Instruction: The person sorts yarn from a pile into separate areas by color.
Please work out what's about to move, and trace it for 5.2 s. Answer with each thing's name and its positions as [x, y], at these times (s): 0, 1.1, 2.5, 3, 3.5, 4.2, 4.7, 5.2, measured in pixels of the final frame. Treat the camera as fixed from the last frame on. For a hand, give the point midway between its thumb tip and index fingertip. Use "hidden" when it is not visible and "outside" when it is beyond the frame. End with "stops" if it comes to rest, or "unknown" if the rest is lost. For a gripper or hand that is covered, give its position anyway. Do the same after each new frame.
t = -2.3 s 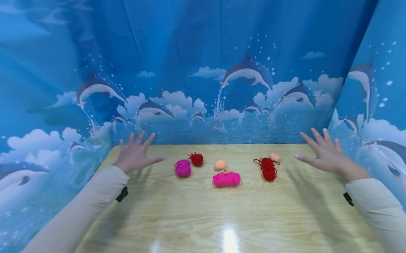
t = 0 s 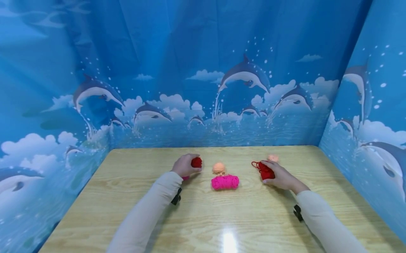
large red yarn bundle: [266, 171] [265, 170] [241, 190] [229, 206] [225, 211] stops
right hand: [261, 171] [262, 171] [237, 191] [223, 208] [219, 214] stops

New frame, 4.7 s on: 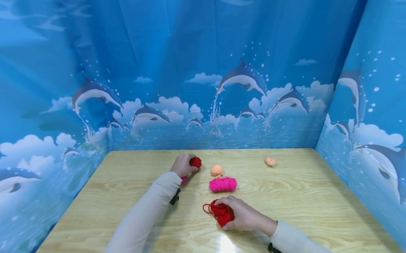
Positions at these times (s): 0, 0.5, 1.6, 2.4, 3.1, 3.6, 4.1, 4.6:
small red yarn ball: [195, 162] [194, 165] [204, 213] [208, 218] stops
left hand: [197, 163] [196, 166] [207, 214] [211, 219] [211, 219] [201, 199] [187, 176] [182, 171]

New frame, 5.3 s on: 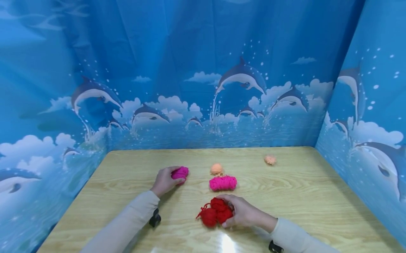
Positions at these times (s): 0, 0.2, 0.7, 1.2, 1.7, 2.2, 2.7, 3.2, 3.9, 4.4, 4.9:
long pink yarn skein: [223, 183] [223, 183] [223, 183] [223, 183] [223, 183] [223, 182] [222, 183] [223, 183] [233, 178] [253, 181] [268, 191]
right hand: [218, 212] [217, 212] [218, 211] [221, 200] [222, 180] [223, 182] [223, 183] [224, 183] [234, 179] [254, 183] [269, 192]

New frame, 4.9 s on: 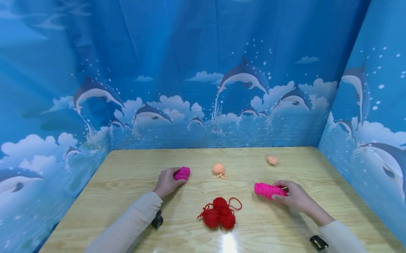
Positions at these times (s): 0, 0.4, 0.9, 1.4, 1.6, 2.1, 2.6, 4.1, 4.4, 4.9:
magenta yarn ball: [182, 174] [182, 174] [182, 174] [182, 173] [183, 173] [199, 170] [231, 183] [274, 210] stops
long pink yarn skein: [270, 191] [278, 196] [283, 198] stops
right hand: [271, 193] [280, 196] [285, 198] stops

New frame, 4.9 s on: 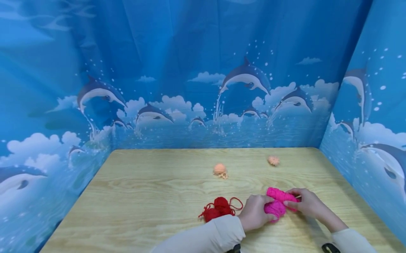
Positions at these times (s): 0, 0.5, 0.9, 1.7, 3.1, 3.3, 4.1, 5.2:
left hand: [278, 209] [275, 202] [257, 179] [219, 165] stops
right hand: [284, 199] [284, 198] [285, 198] [284, 198] [284, 197] [284, 194] [278, 163] [271, 151]

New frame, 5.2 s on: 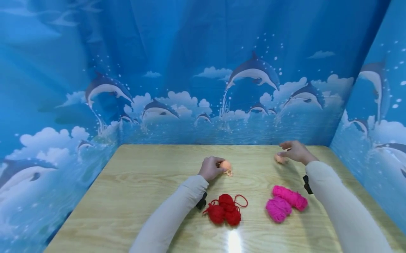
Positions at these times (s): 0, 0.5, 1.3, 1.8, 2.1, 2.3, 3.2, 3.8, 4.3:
small peach yarn ball: [279, 159] [279, 158] [279, 158] [280, 153] [274, 149] [269, 148] [239, 158] [236, 164] [235, 166]
right hand: [278, 150] [278, 154] [280, 159] [278, 153] [273, 149] [268, 148] [238, 158] [236, 163] [236, 167]

